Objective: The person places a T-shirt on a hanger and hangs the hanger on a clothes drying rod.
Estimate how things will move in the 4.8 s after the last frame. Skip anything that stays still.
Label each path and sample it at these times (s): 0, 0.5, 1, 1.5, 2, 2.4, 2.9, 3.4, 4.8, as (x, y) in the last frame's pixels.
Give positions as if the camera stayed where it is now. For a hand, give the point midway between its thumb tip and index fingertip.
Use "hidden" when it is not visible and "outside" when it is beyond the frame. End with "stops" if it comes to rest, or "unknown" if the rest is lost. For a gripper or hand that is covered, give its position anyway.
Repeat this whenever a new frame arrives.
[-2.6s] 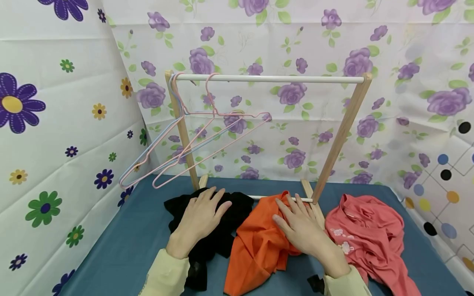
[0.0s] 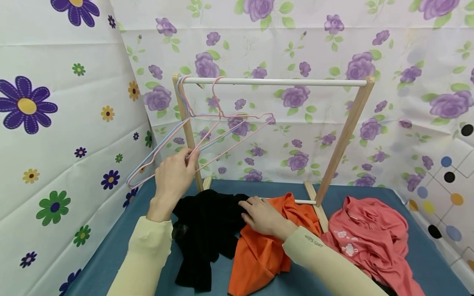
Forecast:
pink wire hanger: (221, 118) (222, 119) (216, 112) (206, 114) (189, 119) (181, 124) (178, 129) (184, 133) (197, 140)
black T-shirt: (207, 227) (207, 227) (207, 227) (207, 227) (207, 227) (207, 227) (207, 227) (207, 227) (199, 216)
left hand: (196, 154) (193, 156) (188, 152) (180, 160) (172, 175) (164, 175) (156, 178) (160, 179) (170, 180)
right hand: (237, 208) (238, 198) (236, 195) (229, 191) (222, 187) (218, 190) (224, 193) (226, 203) (247, 206)

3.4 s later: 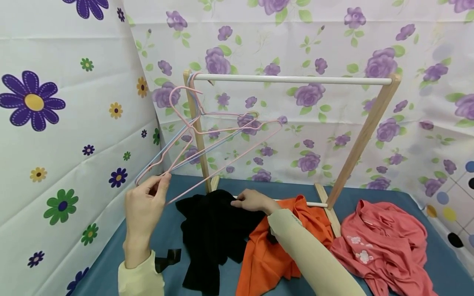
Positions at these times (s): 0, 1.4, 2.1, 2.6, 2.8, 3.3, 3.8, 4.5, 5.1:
pink wire hanger: (194, 132) (207, 139) (211, 141) (218, 146) (219, 147) (222, 158) (228, 156) (252, 170) (249, 166)
black T-shirt: (214, 226) (215, 228) (219, 223) (226, 220) (228, 220) (234, 219) (236, 220) stops
left hand: (169, 179) (179, 180) (180, 181) (183, 184) (183, 185) (182, 189) (185, 191) (200, 193) (200, 190)
right hand: (234, 204) (257, 208) (265, 183) (283, 170) (290, 169) (306, 173) (313, 175) (310, 175) (307, 173)

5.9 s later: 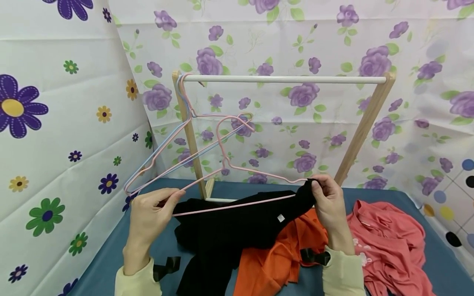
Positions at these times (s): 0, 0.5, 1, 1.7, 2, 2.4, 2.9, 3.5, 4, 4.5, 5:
pink wire hanger: (226, 166) (224, 165) (230, 167) (242, 165) (249, 165) (256, 168) (263, 171) (270, 176) (274, 177) (278, 178) (285, 176)
black T-shirt: (233, 229) (235, 232) (238, 233) (239, 232) (241, 233) (243, 233) (243, 234) (245, 235) (247, 235) (250, 233) (241, 218)
left hand: (182, 193) (181, 193) (187, 191) (201, 190) (208, 191) (215, 193) (221, 194) (229, 197) (232, 198) (240, 196) (271, 241)
right hand: (305, 180) (300, 181) (291, 190) (294, 184) (295, 182) (293, 182) (286, 180) (281, 180) (279, 181) (281, 181) (286, 179)

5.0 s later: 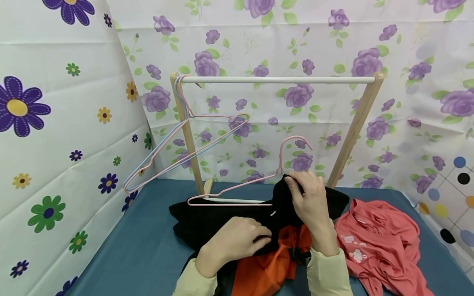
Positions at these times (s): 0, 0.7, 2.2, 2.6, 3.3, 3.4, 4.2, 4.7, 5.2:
pink wire hanger: (280, 173) (282, 173) (306, 172) (304, 175) (293, 178) (292, 177) (268, 180) (261, 181) (250, 186)
black T-shirt: (237, 215) (239, 218) (245, 216) (246, 217) (247, 222) (247, 222) (242, 225) (242, 224) (238, 227)
left hand: (268, 238) (261, 253) (198, 207) (199, 205) (213, 195) (215, 192) (232, 200) stops
right hand: (281, 177) (283, 178) (304, 178) (303, 183) (294, 185) (291, 183) (273, 184) (265, 187) (255, 190)

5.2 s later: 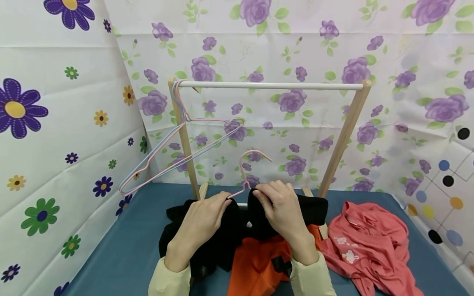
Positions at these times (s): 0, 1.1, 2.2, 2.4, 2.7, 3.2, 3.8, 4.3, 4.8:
pink wire hanger: (246, 187) (238, 184) (230, 172) (232, 169) (234, 167) (241, 159) (229, 153) (221, 147) (216, 142)
black T-shirt: (234, 228) (232, 227) (230, 221) (230, 219) (231, 218) (230, 214) (229, 211) (226, 207) (223, 204)
left hand: (229, 200) (222, 197) (202, 189) (200, 190) (199, 193) (186, 191) (173, 184) (167, 183) (162, 181)
right hand: (250, 191) (256, 191) (278, 192) (282, 190) (284, 186) (290, 185) (302, 185) (312, 187) (320, 180)

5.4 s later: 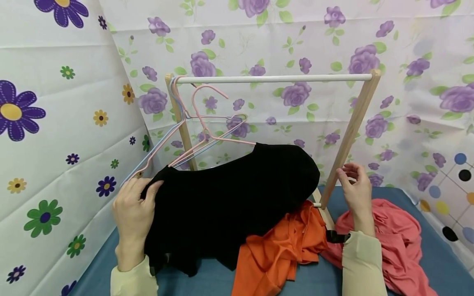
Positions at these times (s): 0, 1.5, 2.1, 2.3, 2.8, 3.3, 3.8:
pink wire hanger: (209, 136) (196, 87) (199, 94) (201, 99) (204, 113) (212, 120) (213, 119)
black T-shirt: (221, 201) (201, 178) (206, 180) (207, 184) (210, 190) (216, 196) (217, 192)
left hand: (159, 181) (144, 142) (154, 145) (157, 151) (164, 160) (171, 168) (170, 166)
right hand: (335, 166) (324, 168) stops

